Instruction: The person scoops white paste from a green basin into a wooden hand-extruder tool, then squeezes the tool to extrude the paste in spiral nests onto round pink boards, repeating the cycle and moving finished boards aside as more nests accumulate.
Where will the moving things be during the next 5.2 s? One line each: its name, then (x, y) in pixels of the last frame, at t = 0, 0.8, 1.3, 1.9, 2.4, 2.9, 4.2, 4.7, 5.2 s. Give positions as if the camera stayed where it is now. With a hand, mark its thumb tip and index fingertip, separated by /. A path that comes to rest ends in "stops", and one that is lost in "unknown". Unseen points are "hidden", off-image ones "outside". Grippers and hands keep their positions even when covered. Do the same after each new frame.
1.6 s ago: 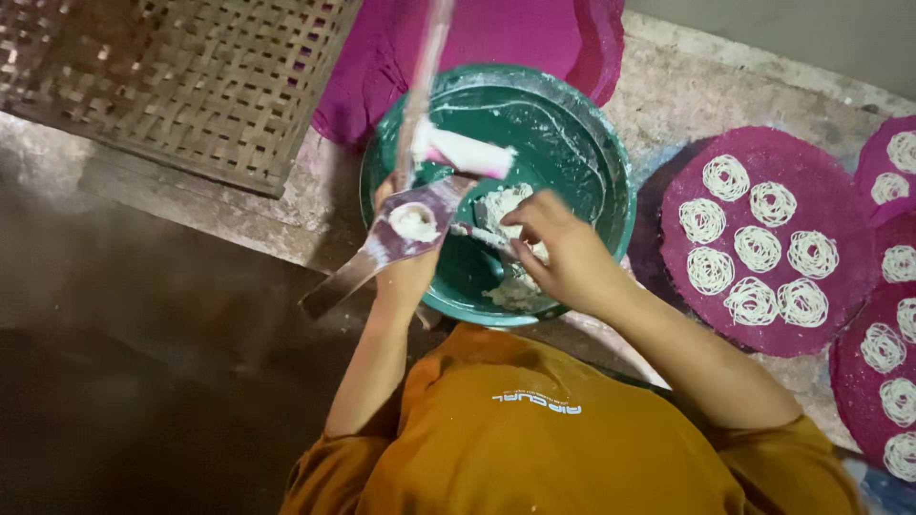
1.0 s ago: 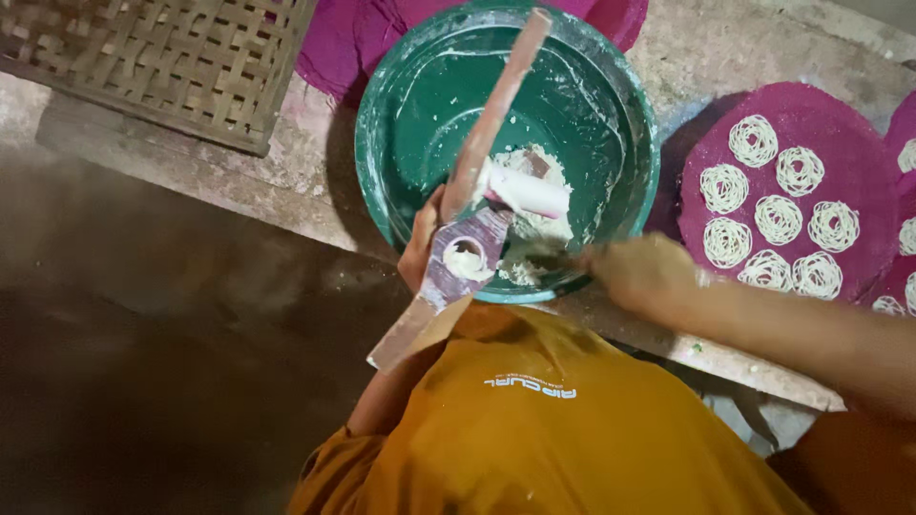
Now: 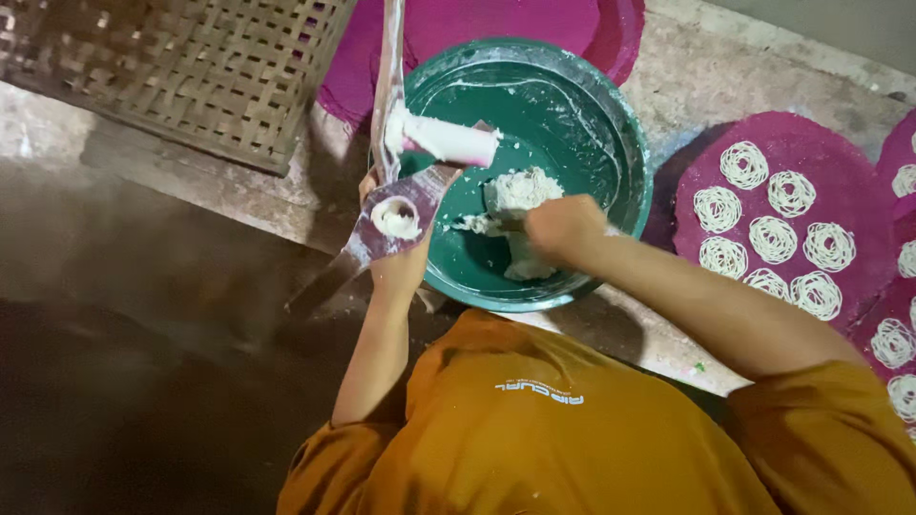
wooden hand extruder: (399, 200) (474, 186) (508, 181) (484, 103) (498, 89) (527, 152) (503, 128) (541, 105) (543, 84)
flat wooden spatula: (498, 225) (572, 219) (574, 175) (525, 123) (551, 148) (566, 154) (645, 93) (627, 64) (622, 46)
left hand: (438, 201)/(402, 171) (468, 183)/(448, 129) (511, 202)/(510, 129) (496, 115)/(465, 53) (508, 109)/(493, 35) (541, 170)/(546, 116) (520, 170)/(506, 108) (570, 134)/(516, 29) (571, 133)/(524, 40)
right hand: (533, 258)/(554, 243) (611, 210)/(611, 233) (599, 186)/(596, 185) (573, 179)/(555, 145) (580, 179)/(567, 150) (594, 180)/(583, 163) (710, 120)/(677, 124) (663, 110)/(664, 83) (686, 104)/(666, 53)

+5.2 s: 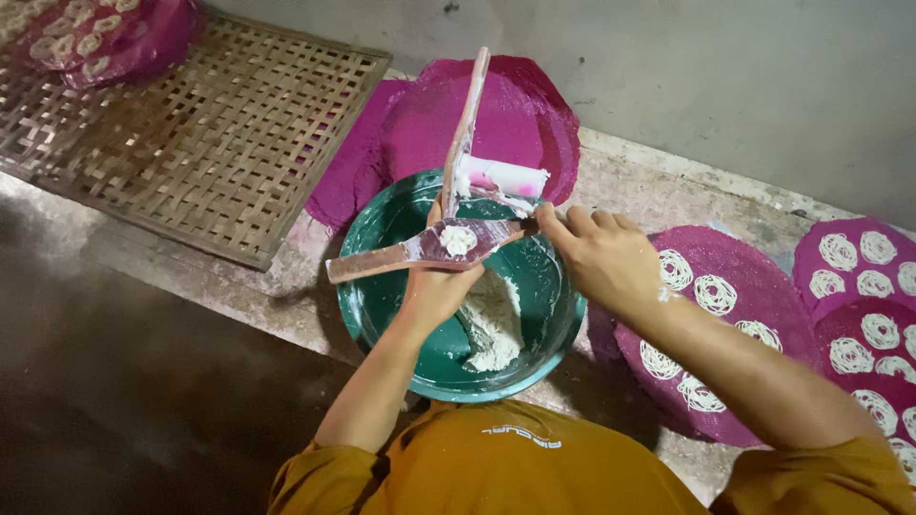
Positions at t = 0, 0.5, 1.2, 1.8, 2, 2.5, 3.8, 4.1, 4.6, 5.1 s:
wooden hand extruder: (458, 226) (467, 249) (421, 247) (417, 222) (426, 232) (429, 236) (389, 212) (423, 219) (425, 220) (572, 292)
flat wooden spatula: (512, 203) (494, 265) (473, 265) (457, 286) (487, 233) (449, 244) (478, 257) (486, 250) (462, 246) (468, 304)
left hand: (482, 263)/(443, 195) (481, 277)/(464, 215) (438, 268)/(420, 220) (434, 235)/(387, 194) (438, 240)/(407, 205) (454, 253)/(407, 200) (420, 237)/(402, 209) (435, 235)/(418, 194) (441, 245)/(424, 216) (523, 347)/(544, 329)
right hand: (566, 244)/(543, 209) (521, 269)/(515, 253) (513, 285)/(501, 276) (505, 316)/(477, 279) (522, 277)/(508, 252) (501, 287)/(476, 247) (507, 292)/(514, 286) (524, 286)/(513, 262) (522, 298)/(493, 262) (642, 272)/(583, 223)

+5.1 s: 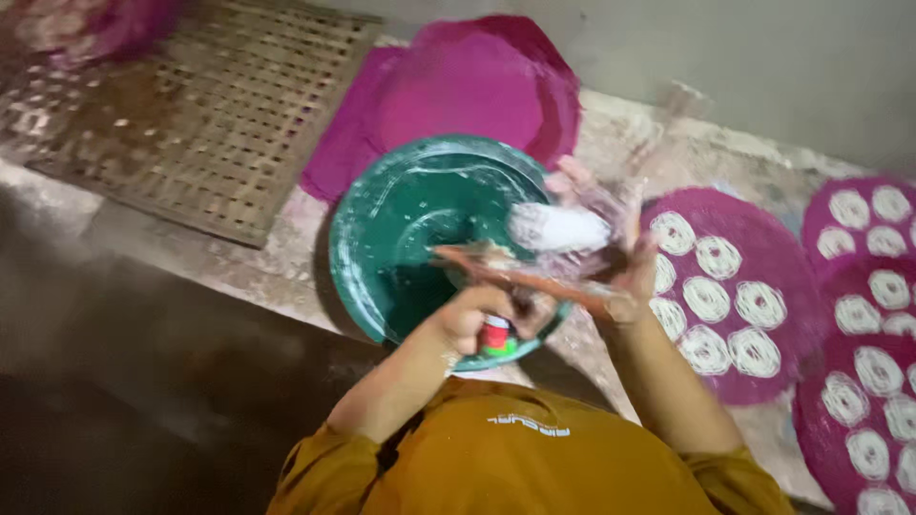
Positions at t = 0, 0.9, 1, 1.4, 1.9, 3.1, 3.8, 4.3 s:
wooden hand extruder: (558, 257) (781, 399) (782, 394) (884, 349) outside (817, 367) (819, 368) (820, 357)
left hand: (512, 315)/(533, 296) (786, 447)/(797, 411) (771, 425)/(778, 390) (683, 331)/(647, 281) (626, 286)/(587, 259) (734, 258)/(747, 276) (727, 259)/(744, 283) (737, 291)/(764, 329)
right hand: (626, 233)/(568, 186) (802, 437)/(844, 385) (859, 455)/outside (839, 454)/(820, 404) outside (860, 406)/(847, 460) (861, 402)/(857, 459) (869, 399)/(856, 431)

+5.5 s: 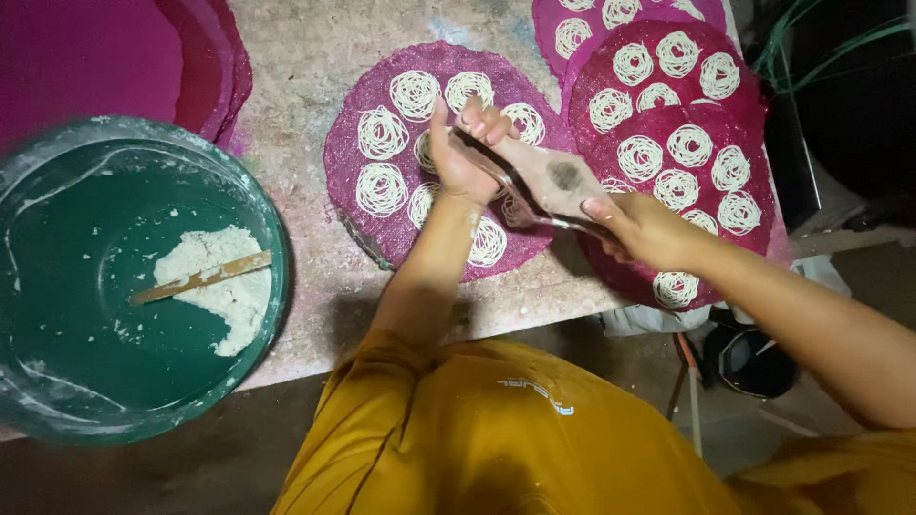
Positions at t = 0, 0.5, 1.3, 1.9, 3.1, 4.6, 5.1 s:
wooden hand extruder: (550, 179) (563, 173) (608, 141) (652, 173) (563, 198) (716, 270) (713, 240)
round bright pink mesh sheet: (83, 60) (83, 60) (83, 60) (83, 60) outside outside (459, 153)
left hand: (435, 96)/(465, 126) (455, 90)/(479, 118) (532, 145)/(528, 135) (541, 192)/(554, 185) (198, 60)/(183, 21) outside (362, 107)/(364, 70)
right hand: (592, 199)/(606, 239) (604, 192)/(622, 232) (637, 177)/(631, 208) (685, 240)/(623, 236) (585, 268)/(541, 255) (696, 330)/(647, 294) (702, 302)/(656, 263)

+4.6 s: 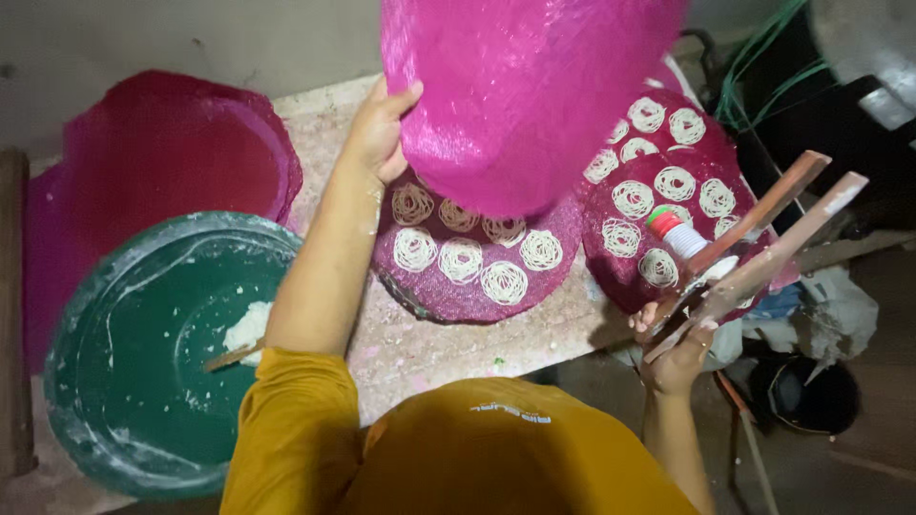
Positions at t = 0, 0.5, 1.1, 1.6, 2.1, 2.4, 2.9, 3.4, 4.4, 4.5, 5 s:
wooden hand extruder: (723, 272) (715, 249) (540, 226) (453, 244) (445, 240) (464, 226) (455, 221) (490, 187) outside outside (179, 386)
round bright pink mesh sheet: (527, 79) (483, 208) (469, 203) stops
left hand: (421, 79)/(427, 52) (405, 180)/(406, 153) (409, 180)/(436, 157) (331, 215)/(362, 227) (320, 211)/(355, 223) (340, 201)/(372, 215) (403, 208)/(454, 230) (437, 297)/(443, 265) (237, 512)/(237, 493) outside/(223, 487) (182, 447)/(214, 425)
right hand: (719, 326)/(668, 304) (719, 302)/(671, 277) (583, 252)/(565, 283) (489, 250)/(512, 260) (478, 248)/(492, 246) (498, 233)/(520, 233) (493, 229)/(513, 230) (529, 203)/(539, 229) (280, 498)/(323, 459) (266, 489)/(312, 452) (208, 292)/(174, 290)

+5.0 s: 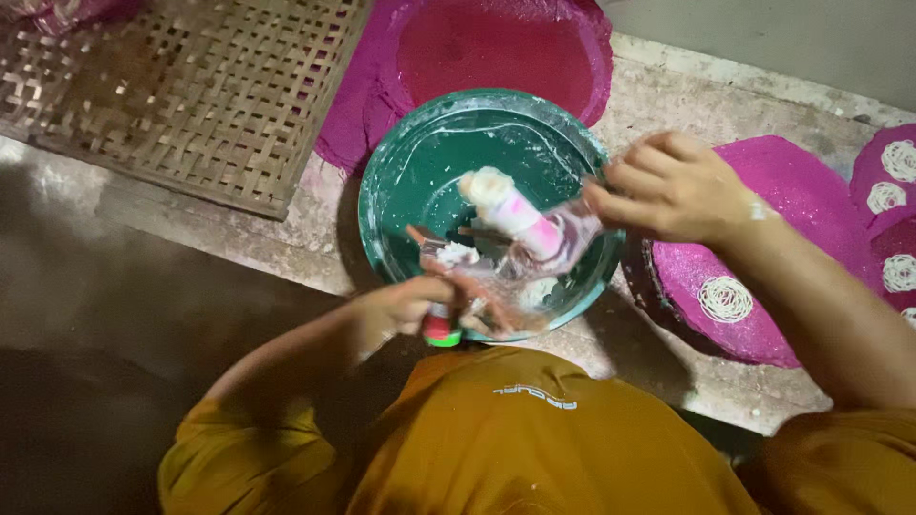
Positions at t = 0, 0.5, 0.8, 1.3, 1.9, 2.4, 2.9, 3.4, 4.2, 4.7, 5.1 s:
wooden hand extruder: (501, 260) (437, 211) (442, 203) (462, 212) (419, 221) (403, 249) (401, 250) (409, 248) (402, 243) (403, 226) (404, 231)
flat wooden spatula: (479, 233) (479, 233) (479, 233) (479, 233) (479, 233) (516, 186) (485, 182) (457, 174) (457, 174) (457, 174) (484, 211)
lump of white paste: (530, 290) (530, 290) (530, 290) (530, 290) (530, 290) (530, 290) (530, 290) (505, 263) (493, 301) (483, 284) (493, 281)
green plastic basin: (491, 216) (491, 216) (491, 216) (491, 216) (491, 216) (491, 216) (491, 216) (491, 216) (510, 214) stops
left hand: (454, 306)/(481, 304) (463, 226)/(443, 202) (471, 217)/(454, 191) (490, 229)/(460, 184) (454, 232)/(421, 196) (429, 245)/(394, 222) (427, 244)/(403, 226) (431, 241)/(395, 219) (430, 237)/(384, 211) (428, 227)/(397, 198) (430, 234)/(398, 209)
right hand: (595, 204)/(586, 187) (512, 219)/(512, 180) (523, 201)/(531, 166) (515, 190)/(500, 169) (565, 222)/(534, 201) (564, 197)/(550, 183) (515, 218)/(517, 215) (492, 228)/(491, 234) (451, 294)/(438, 282) (435, 241)/(436, 225) (510, 231)/(510, 219)

